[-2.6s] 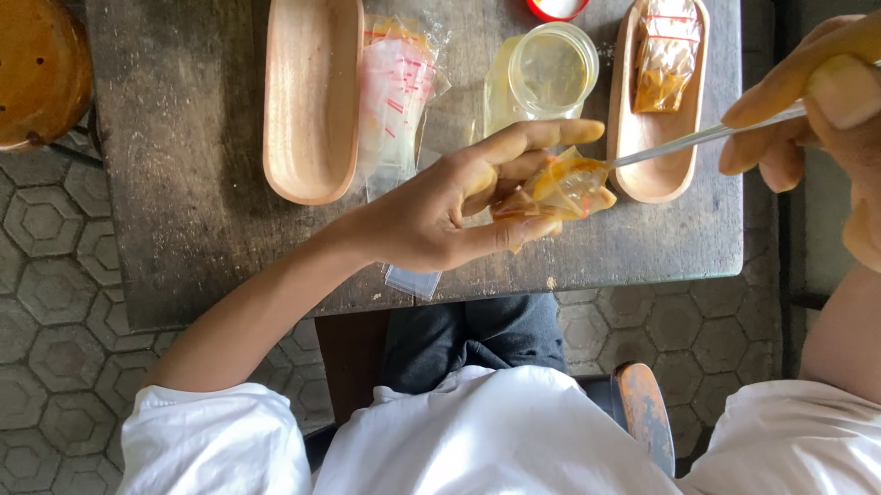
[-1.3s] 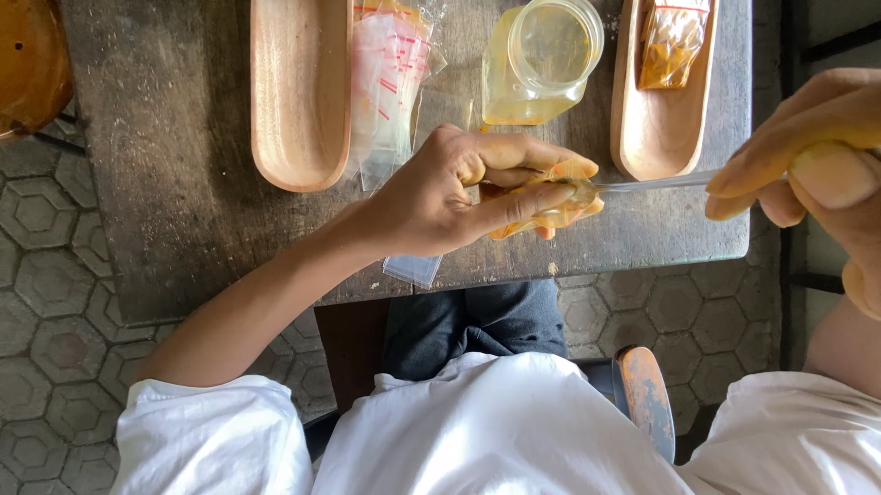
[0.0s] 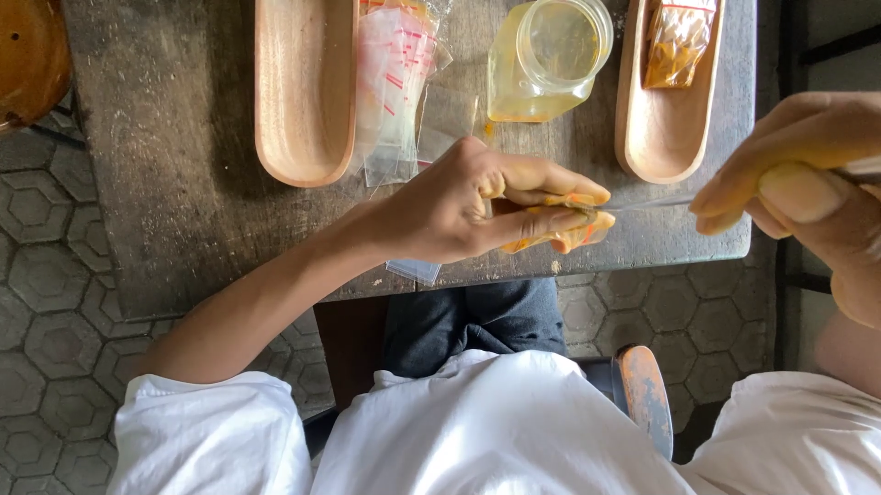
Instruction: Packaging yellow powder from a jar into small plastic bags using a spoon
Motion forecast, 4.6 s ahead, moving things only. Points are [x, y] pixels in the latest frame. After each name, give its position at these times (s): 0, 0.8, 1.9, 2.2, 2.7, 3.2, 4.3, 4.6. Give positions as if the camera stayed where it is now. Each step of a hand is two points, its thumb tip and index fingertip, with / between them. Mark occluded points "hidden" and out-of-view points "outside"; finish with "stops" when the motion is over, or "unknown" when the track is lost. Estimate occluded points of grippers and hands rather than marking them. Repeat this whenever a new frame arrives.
small zip bag of yellow powder: [567, 227] [570, 232] [547, 183] [548, 183] [558, 192] [535, 163] [542, 185] [547, 190]
metal spoon: [674, 202] [667, 210] [694, 171] [673, 188] [682, 190] [723, 26] outside outside
left hand: [569, 232]/[602, 193] [565, 251]/[610, 195] [560, 194]/[585, 137] [559, 190]/[580, 140] [555, 204]/[579, 153] [536, 179]/[560, 137] [535, 195]/[550, 178] [534, 198]/[553, 182]
right hand: [779, 171]/[705, 198] [769, 181]/[684, 206] [850, 243]/[792, 186] [847, 211]/[715, 214] [824, 287]/[747, 220] [819, 173]/[790, 66] outside/[829, 72] outside/[691, 17]

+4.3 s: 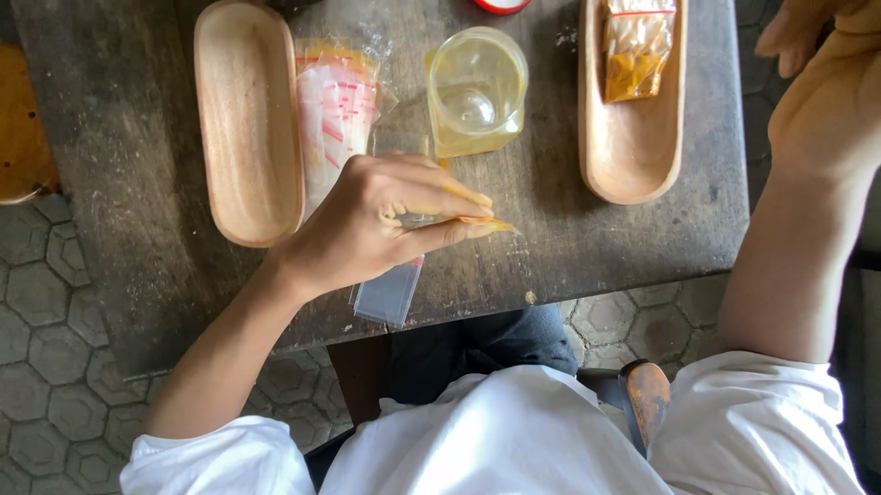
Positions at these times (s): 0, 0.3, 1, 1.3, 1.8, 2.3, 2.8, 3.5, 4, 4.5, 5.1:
small zip bag of yellow powder: [485, 223] [492, 226] [495, 235] [488, 211] [501, 232] [521, 233] [533, 234] [513, 280] [524, 271] [510, 269] [514, 240]
metal spoon: [651, 1] outside [532, 51] [527, 79] stops
left hand: [479, 233]/[491, 216] [480, 235]/[496, 218] [490, 243]/[502, 225] [474, 212]/[489, 190] [496, 239]/[511, 215] [510, 286]/[527, 216] [518, 268]/[524, 235] [504, 280]/[513, 271] [500, 277]/[510, 267] [492, 264]/[504, 259] [504, 262]/[513, 232]
right hand: outside/[814, 59] outside/[630, 28] [516, 95]/[531, 70] [518, 144]/[553, 59] [533, 220]/[521, 206] [555, 213]/[542, 205] [548, 223]/[542, 215] [512, 256]/[516, 251] [513, 247]/[520, 250] [505, 251]/[513, 254] [513, 237]/[515, 224]

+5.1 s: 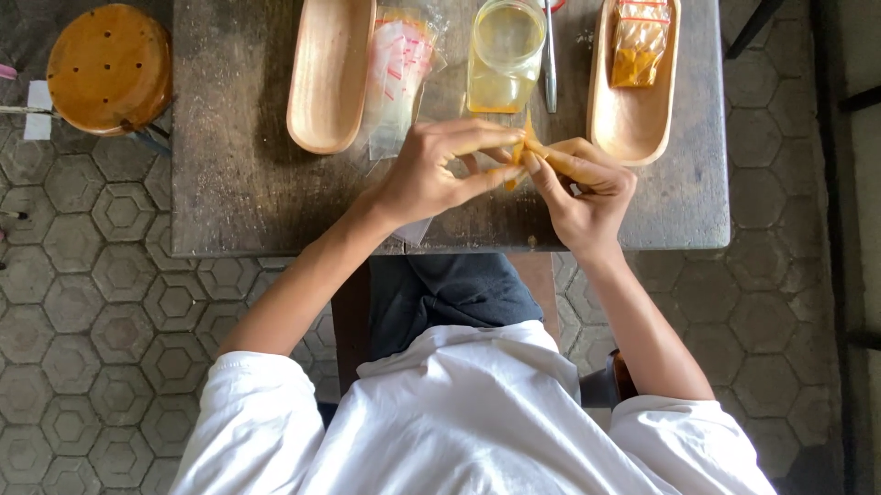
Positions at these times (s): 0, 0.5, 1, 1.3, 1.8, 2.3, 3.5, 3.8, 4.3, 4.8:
small zip bag of yellow powder: [524, 154] [517, 160] [516, 162] [512, 167] [507, 169] [505, 173] [506, 185] [534, 168] [525, 190] [571, 156]
left hand: [514, 174]/[525, 143] [513, 156]/[529, 144] [507, 153]/[519, 147] [509, 154]/[521, 153] [508, 158]/[518, 158] [502, 147]/[511, 150] [491, 198]/[491, 116] [446, 122]/[460, 100] [468, 135]/[478, 122] [539, 174]/[548, 114]
right hand: [524, 153]/[527, 143] [531, 153]/[548, 126] [540, 152]/[538, 149] [534, 158]/[535, 159] [523, 158]/[528, 161] [528, 155]/[530, 153] [524, 175]/[525, 188] [538, 178]/[542, 180] [531, 200]/[553, 224] [579, 176]/[586, 181]

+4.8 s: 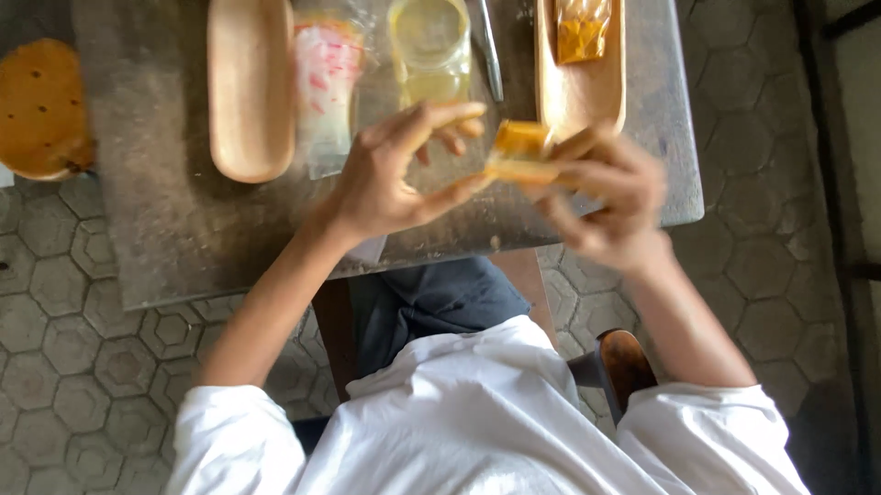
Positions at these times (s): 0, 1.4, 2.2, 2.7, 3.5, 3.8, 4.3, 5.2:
small zip bag of yellow powder: [520, 151] [587, 43] [583, 33] stops
metal spoon: [490, 44] [490, 44] outside [601, 62] stops
clear plastic jar: [431, 49] [431, 49] [458, 72] [460, 92] [419, 55] [415, 45] [411, 80] [416, 88]
red jar lid: outside outside outside outside outside [464, 40] [482, 71] [486, 93]
left hand: [484, 181]/[481, 117] [470, 54]/[471, 10] [455, 128]/[405, 24] [444, 134]/[420, 29] [422, 110]/[378, 7] [413, 93]/outside [387, 53]/[439, 40] [416, 82]/[433, 37]
right hand: [526, 178]/[535, 182] outside outside/[585, 11] [593, 36]/[604, 44] outside [458, 21]/outside [474, 69]/outside [434, 102]/[441, 16]

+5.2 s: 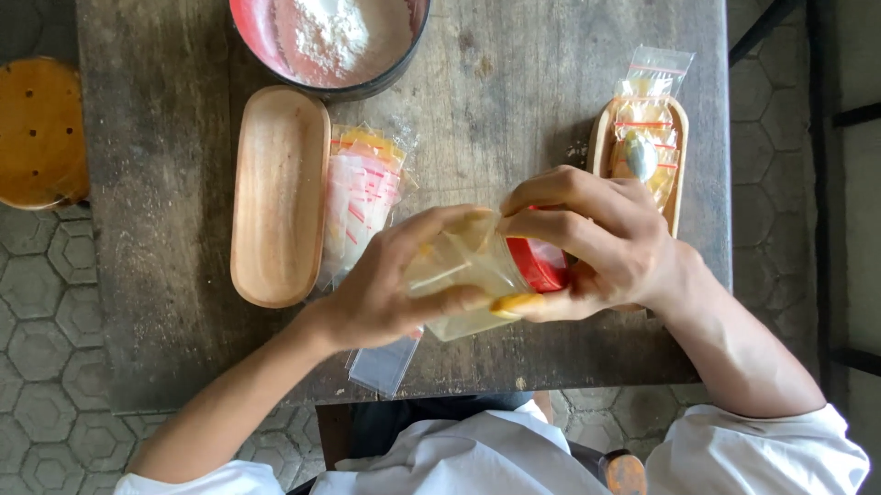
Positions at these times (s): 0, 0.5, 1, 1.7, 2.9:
clear plastic jar: [471, 275] [475, 335] [469, 334] [477, 317] [524, 97]
red jar lid: [537, 261] [566, 316] [557, 314] [551, 297] hidden
left hand: [479, 300]/[494, 219] [472, 268]/[501, 320] [473, 265]/[511, 317] [481, 311]/[510, 296] [334, 308]/[403, 160]
right hand: [495, 316]/[513, 224] [554, 334]/[532, 287] [535, 351]/[511, 286] [542, 339]/[524, 258] [538, 58]/[642, 151]

